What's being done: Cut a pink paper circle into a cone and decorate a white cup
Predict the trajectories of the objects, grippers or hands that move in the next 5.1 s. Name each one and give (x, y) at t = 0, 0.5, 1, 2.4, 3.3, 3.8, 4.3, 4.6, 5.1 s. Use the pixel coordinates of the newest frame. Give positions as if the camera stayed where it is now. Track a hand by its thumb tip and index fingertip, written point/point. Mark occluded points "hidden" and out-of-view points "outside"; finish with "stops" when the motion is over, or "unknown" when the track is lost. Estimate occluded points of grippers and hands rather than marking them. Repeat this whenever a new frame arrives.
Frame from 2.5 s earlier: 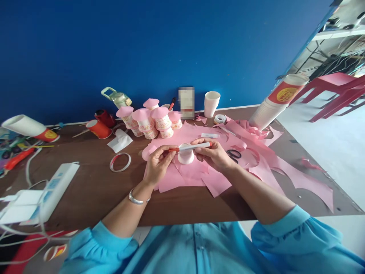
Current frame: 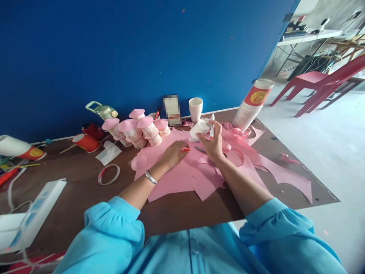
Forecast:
small white paper cup: (199, 131) (176, 151) (169, 150) (166, 148) (169, 148) (169, 149) (172, 149) (170, 146) (167, 144)
white marker with red end: (212, 126) (186, 146) (185, 146) (183, 159) (185, 156) (186, 155) stops
red marker cap: (186, 149) (183, 149) (179, 150) stops
left hand: (188, 149)/(189, 149) (173, 154)/(177, 145) (163, 149)/(173, 148) (164, 148)/(171, 148) (165, 151)/(172, 147) (170, 156)/(172, 145) (178, 161)/(169, 143) (173, 157)/(172, 145) (163, 151)/(170, 148)
right hand: (198, 134)/(208, 122) (173, 157)/(181, 144) (173, 158)/(179, 144) (176, 162)/(168, 157) (180, 158)/(173, 157) (183, 159)/(174, 156) (176, 159)/(178, 149) (177, 158)/(180, 148) (177, 159)/(177, 148)

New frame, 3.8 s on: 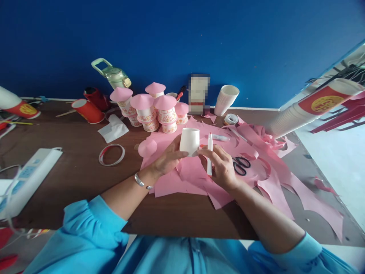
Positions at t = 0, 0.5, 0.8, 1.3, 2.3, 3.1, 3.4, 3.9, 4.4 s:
small white paper cup: (189, 142) (191, 142) (191, 138) (188, 136) (180, 134) (189, 139) (189, 139) (191, 140) (192, 141)
white marker with red end: (210, 155) (211, 154) (214, 152) (214, 153) (216, 156) (215, 159) (221, 173) (216, 176) (215, 176)
left hand: (192, 152)/(195, 138) (199, 159)/(190, 135) (196, 154)/(193, 138) (184, 144)/(191, 141) (172, 136)/(189, 140) (189, 147)/(193, 145) (187, 145)/(194, 139) (189, 147)/(195, 141) (190, 149)/(196, 141)
right hand: (203, 157)/(196, 152) (196, 157)/(201, 146) (198, 155)/(205, 144) (198, 156)/(203, 144) (201, 157)/(203, 148) (204, 161)/(200, 149) (207, 166)/(201, 157) (203, 165)/(199, 164) (203, 164)/(198, 162)

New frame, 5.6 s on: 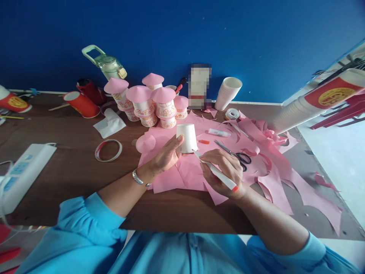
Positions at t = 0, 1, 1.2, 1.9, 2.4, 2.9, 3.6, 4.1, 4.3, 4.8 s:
left hand: (182, 135)/(192, 137) (183, 137)/(187, 143) (183, 137)/(188, 143) (186, 141)/(189, 143) (183, 137)/(184, 143) (183, 138)/(183, 144) (183, 138)/(188, 144) (183, 136)/(189, 139) (183, 137)/(185, 141) (182, 137)/(183, 145)

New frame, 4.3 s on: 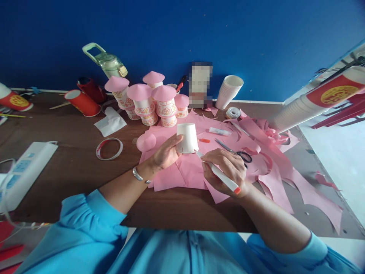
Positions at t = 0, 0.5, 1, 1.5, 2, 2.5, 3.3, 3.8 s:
left hand: (183, 135)/(186, 140) (183, 135)/(184, 143) (184, 136)/(182, 145) (185, 140)/(192, 144) (181, 134)/(190, 137) (182, 134)/(192, 137) (183, 135)/(194, 140) (184, 141)/(195, 145)

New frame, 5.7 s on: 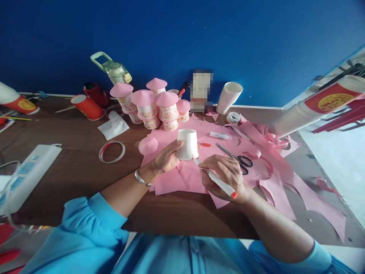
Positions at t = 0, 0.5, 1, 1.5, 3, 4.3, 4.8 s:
white marker with red end: (218, 180) (224, 183) (223, 184) (220, 183) (211, 145) (210, 148) (204, 148)
left hand: (183, 140)/(193, 147) (182, 138)/(193, 144) (183, 139)/(193, 144) (184, 140)/(196, 147) (178, 134)/(191, 138) (180, 138)/(190, 133) (182, 138)/(189, 133)
right hand: (204, 168)/(200, 172) (209, 168)/(203, 168) (206, 167)/(202, 169) (205, 169)/(201, 169) (198, 148)/(197, 138) (204, 148)/(196, 140) (203, 150)/(193, 143)

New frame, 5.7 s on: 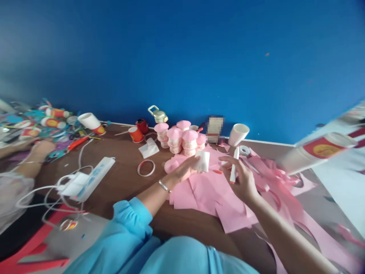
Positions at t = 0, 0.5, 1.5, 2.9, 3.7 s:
small white paper cup: (201, 161) (207, 163) (205, 163) (207, 168) (209, 164)
white marker with red end: (234, 165) (228, 166) (256, 192) (242, 196) (234, 179)
left hand: (198, 156)/(204, 160) (202, 156)/(211, 163) (206, 174)/(207, 158) (210, 180)/(210, 168) (209, 170)/(210, 163)
right hand: (222, 167)/(220, 161) (210, 178)/(221, 158) (243, 184)/(234, 174) (224, 185)/(222, 182) (224, 176)/(221, 167)

